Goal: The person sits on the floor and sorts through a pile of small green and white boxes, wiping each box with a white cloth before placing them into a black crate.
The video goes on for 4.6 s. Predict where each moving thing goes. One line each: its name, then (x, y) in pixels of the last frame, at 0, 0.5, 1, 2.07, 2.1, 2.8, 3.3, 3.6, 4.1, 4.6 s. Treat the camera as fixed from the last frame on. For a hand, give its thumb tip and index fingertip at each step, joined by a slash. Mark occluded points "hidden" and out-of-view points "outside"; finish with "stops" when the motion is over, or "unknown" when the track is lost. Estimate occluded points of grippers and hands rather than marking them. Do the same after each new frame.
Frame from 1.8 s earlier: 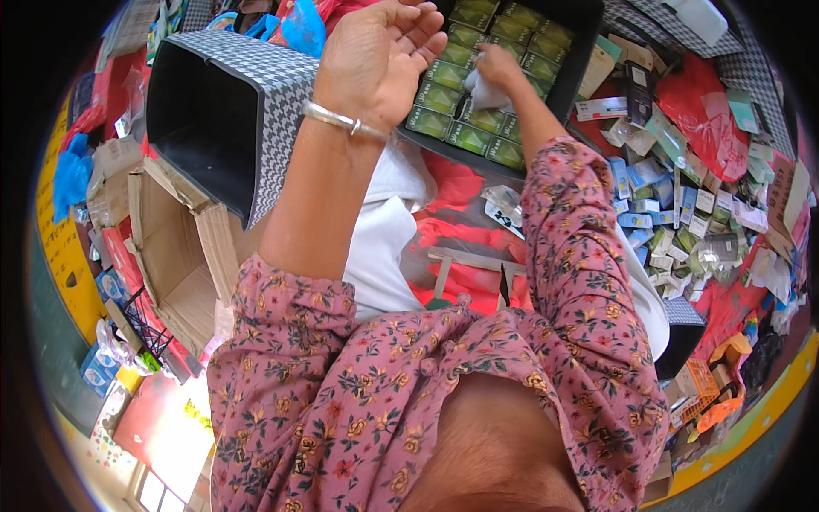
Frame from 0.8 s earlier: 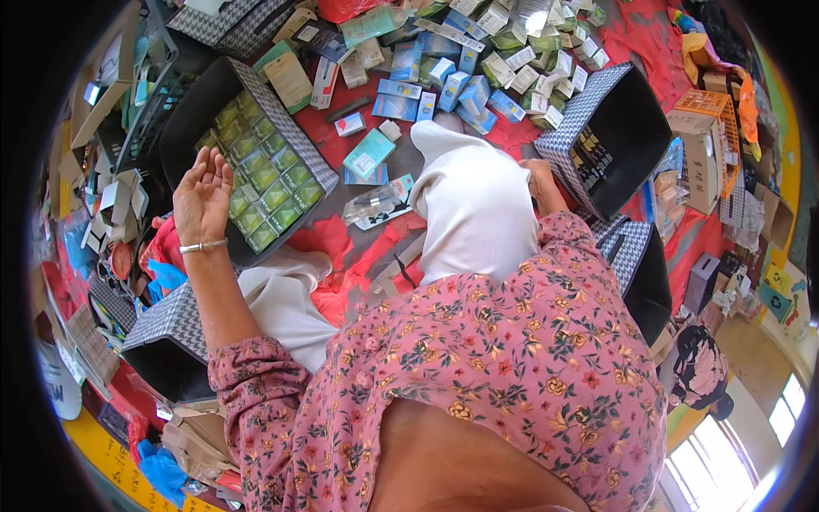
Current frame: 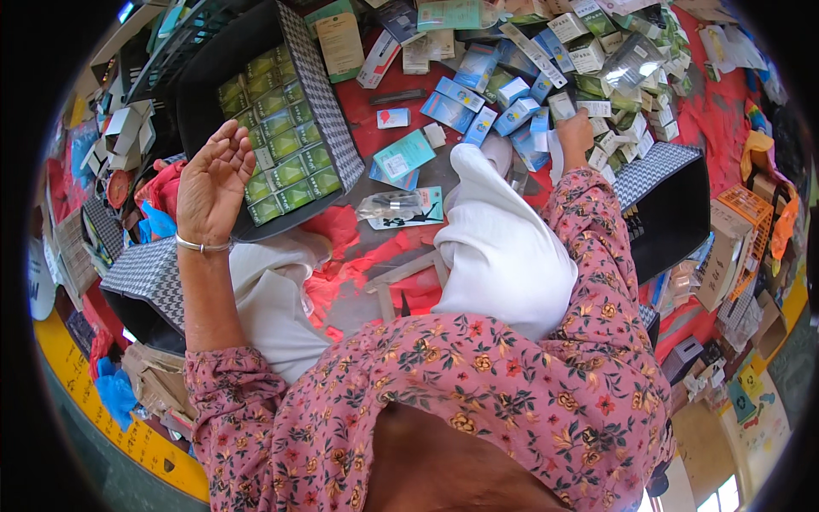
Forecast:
white cloth: (555, 154) (558, 160) (545, 140) (244, 165) (245, 164) (236, 173) (273, 145) (229, 147) (276, 120) (261, 176)
small green and white box: hidden hidden (478, 100) (213, 151) (210, 155) (211, 152) (232, 135) (250, 128) (221, 134) (192, 114)
left hand: (223, 140)/(235, 121) (229, 137)/(243, 118) (301, 133)/(304, 94) (184, 149)/(221, 108) (179, 156)/(215, 110) (205, 188)/(206, 119) (207, 149)/(243, 115) (236, 143)/(264, 117) (201, 167)/(222, 113) (172, 175)/(197, 99)
right hand: (560, 121)/(578, 116) (581, 127)/(582, 126) (533, 106)/(510, 81) (202, 172)/(200, 105) (205, 170)/(202, 104) (189, 140)/(189, 125) (207, 49)/(220, 54) (172, 99)/(189, 78) outside (199, 156)/(206, 86)

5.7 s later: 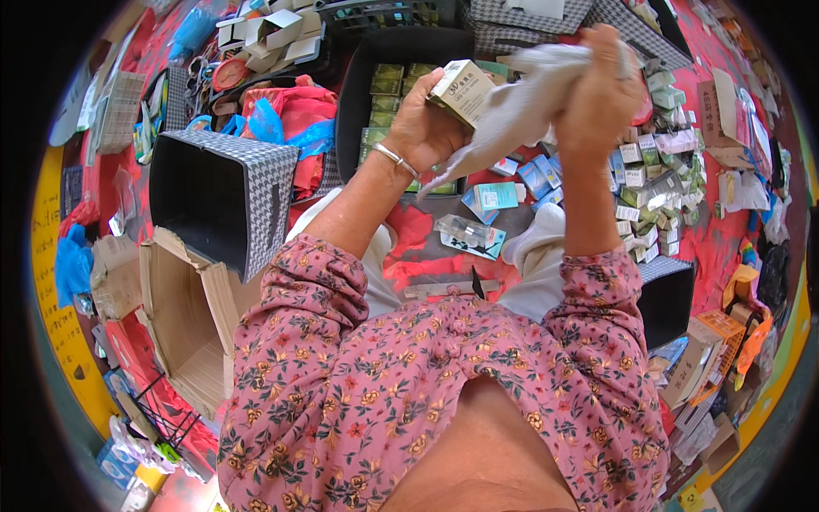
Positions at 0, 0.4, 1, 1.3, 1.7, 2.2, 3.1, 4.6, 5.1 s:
white cloth: (525, 102) (520, 86) (519, 114) (551, 117) (465, 142) (457, 131) (484, 135) (603, 252) (608, 232)
small green and white box: (466, 96) (461, 82) (456, 89) (419, 59) (425, 85) (434, 93) hidden hidden hidden
left hand: (440, 66)/(486, 73) (422, 63)/(463, 54) (413, 65)/(453, 50) (360, 31)/(412, 25) (404, 54)/(432, 48) (349, 57)/(354, 64) (349, 77)/(349, 76) (437, 77)/(433, 75) (444, 91)/(441, 88)
right hand: (586, 39)/(572, 36) (549, 56)/(547, 29) (549, 72)/(541, 59) (561, 51)/(556, 72) (441, 101)/(440, 57) (442, 107)/(453, 79) (430, 140)/(427, 124) (620, 241)/(622, 240) (622, 197)/(643, 190)

